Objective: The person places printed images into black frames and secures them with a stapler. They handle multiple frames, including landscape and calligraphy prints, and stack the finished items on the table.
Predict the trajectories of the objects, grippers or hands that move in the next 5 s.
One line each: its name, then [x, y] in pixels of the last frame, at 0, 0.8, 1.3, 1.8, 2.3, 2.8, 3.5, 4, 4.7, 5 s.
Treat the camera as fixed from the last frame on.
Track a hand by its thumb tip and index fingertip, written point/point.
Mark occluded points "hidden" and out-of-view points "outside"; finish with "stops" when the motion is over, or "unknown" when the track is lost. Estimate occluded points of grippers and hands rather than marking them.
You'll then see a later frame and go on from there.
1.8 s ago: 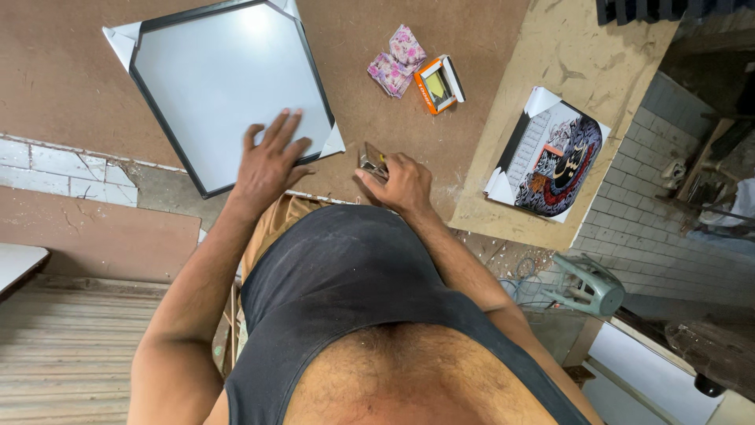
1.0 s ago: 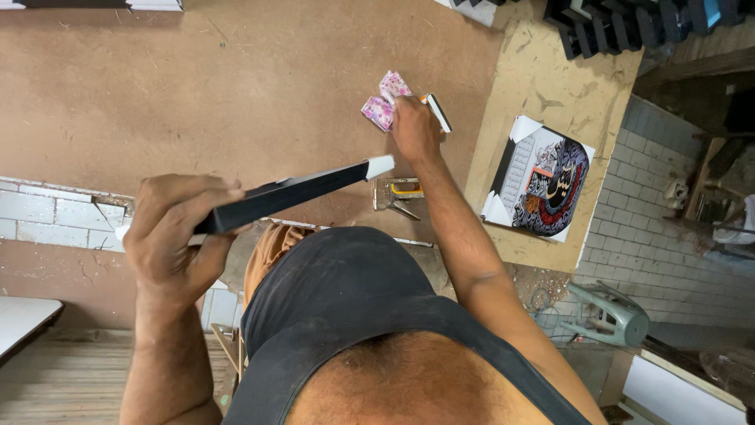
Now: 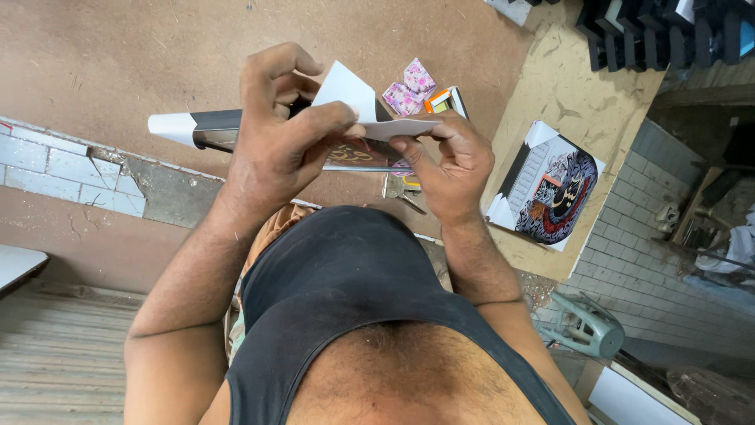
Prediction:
black frame with gold and red calligraphy print: [295, 139] [283, 159] [247, 99] [242, 103] [247, 99] [303, 101] [495, 162] [531, 176] [541, 191] [548, 198]
metal and yellow staple gun: [408, 185] [408, 185] [402, 182] [374, 178] [364, 174] [425, 177] [475, 201] [513, 219] stops
white card corner protector: [360, 109] [349, 173] [339, 160] [343, 155] [344, 153] [367, 143] [464, 65] [532, 126] [590, 178] [598, 180]
left hand: [353, 133]/[341, 112] [366, 181]/[381, 146] [348, 170]/[342, 162] [344, 171]/[338, 160] [344, 169]/[339, 159] [331, 170]/[325, 162] [499, 162]/[489, 121] [553, 128]/[525, 103] [523, 201]/[510, 200] [525, 219]/[507, 210]
right hand: [397, 142]/[409, 125] [375, 142]/[382, 163] [388, 202]/[401, 179] [362, 184]/[382, 183] [348, 183]/[370, 181] [417, 172]/[434, 171] [564, 224]/[539, 209] [565, 236]/[559, 222] [534, 243]/[521, 241] [543, 262]/[541, 262]

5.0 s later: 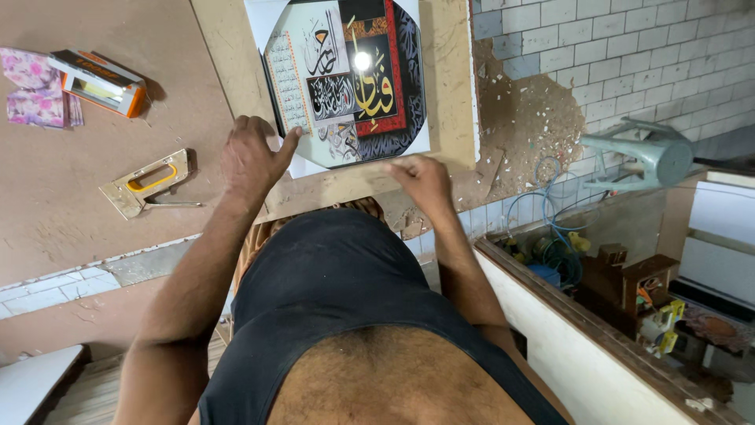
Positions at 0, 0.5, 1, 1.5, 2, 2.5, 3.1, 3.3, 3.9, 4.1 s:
black frame with gold and red calligraphy print: [342, 80] [350, 75] [364, 76] [380, 74] [433, 44] stops
white card corner protector: [409, 7] outside [431, 8] [447, 6] outside stops
left hand: [299, 133]/[268, 134] [299, 161]/[284, 140] [301, 165]/[281, 111] [317, 178]/[275, 104] outside outside outside outside outside outside
right hand: [386, 170]/[397, 167] [411, 154]/[425, 140] [421, 152]/[434, 148] [426, 157]/[442, 147] [407, 175]/[431, 168] [289, 139]/[294, 133] [271, 123]/[275, 116] [266, 122]/[271, 115] [103, 101]/[105, 71] [96, 88]/[94, 56]

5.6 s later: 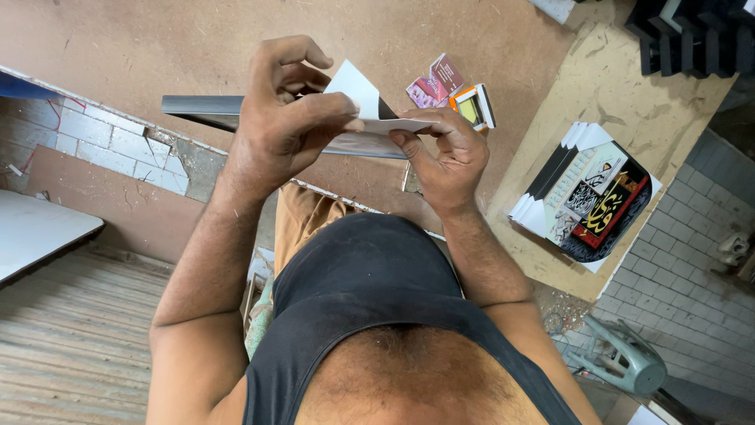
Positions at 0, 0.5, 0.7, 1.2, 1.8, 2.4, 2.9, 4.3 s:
black frame with dark print: [301, 124] [315, 140] [310, 141] [294, 93] [282, 96] [281, 95] [280, 100] [303, 125]
metal and yellow staple gun: [413, 178] [413, 178] [413, 178] [427, 168] [408, 173] [398, 164] [437, 177] [437, 177]
white card corner protector: [366, 106] [382, 161] [382, 167] [376, 140] [377, 141] [377, 140] [368, 146] hidden
left hand: [358, 129]/[346, 108] [369, 169]/[376, 129] [372, 180]/[389, 144] [376, 157]/[372, 141] [376, 158]/[371, 145] [378, 161]/[373, 148] [253, 180]/[251, 177] [373, 121]/[340, 89]
right hand: [397, 134]/[407, 118] [387, 140]/[379, 142] [367, 142]/[368, 164] [414, 188]/[430, 161] [399, 175]/[418, 179] [384, 165]/[401, 167] [413, 110]/[435, 95] [414, 131]/[425, 113]

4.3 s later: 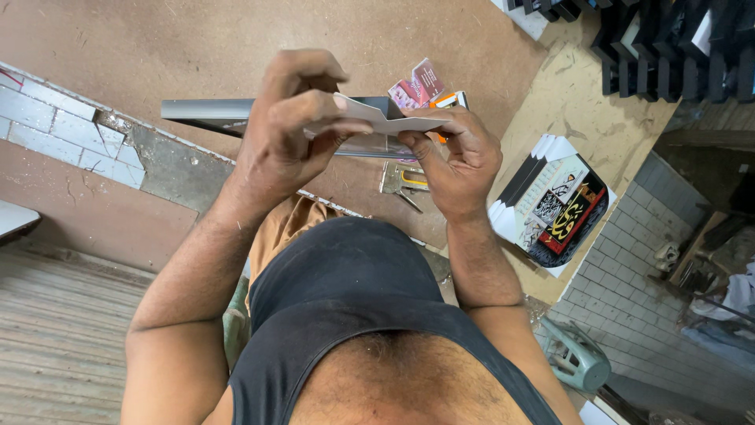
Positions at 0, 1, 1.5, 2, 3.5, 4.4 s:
black frame with dark print: [301, 124] [329, 150] [268, 93] [255, 95] [278, 143] [276, 113]
metal and yellow staple gun: [408, 181] [408, 181] [399, 180] [376, 168] [433, 178] [433, 178]
white card corner protector: [383, 119] [388, 169] [355, 149] [353, 145] [403, 131] hidden
left hand: [373, 125]/[347, 91] [378, 177]/[394, 144] [355, 162]/[347, 154] [351, 163]/[343, 153] [270, 151]/[261, 129] [355, 136]/[335, 65]
right hand: [408, 135]/[419, 118] [388, 139]/[385, 155] [394, 200]/[408, 177] [367, 175]/[385, 177] [403, 103]/[415, 94] [408, 125]/[423, 111]

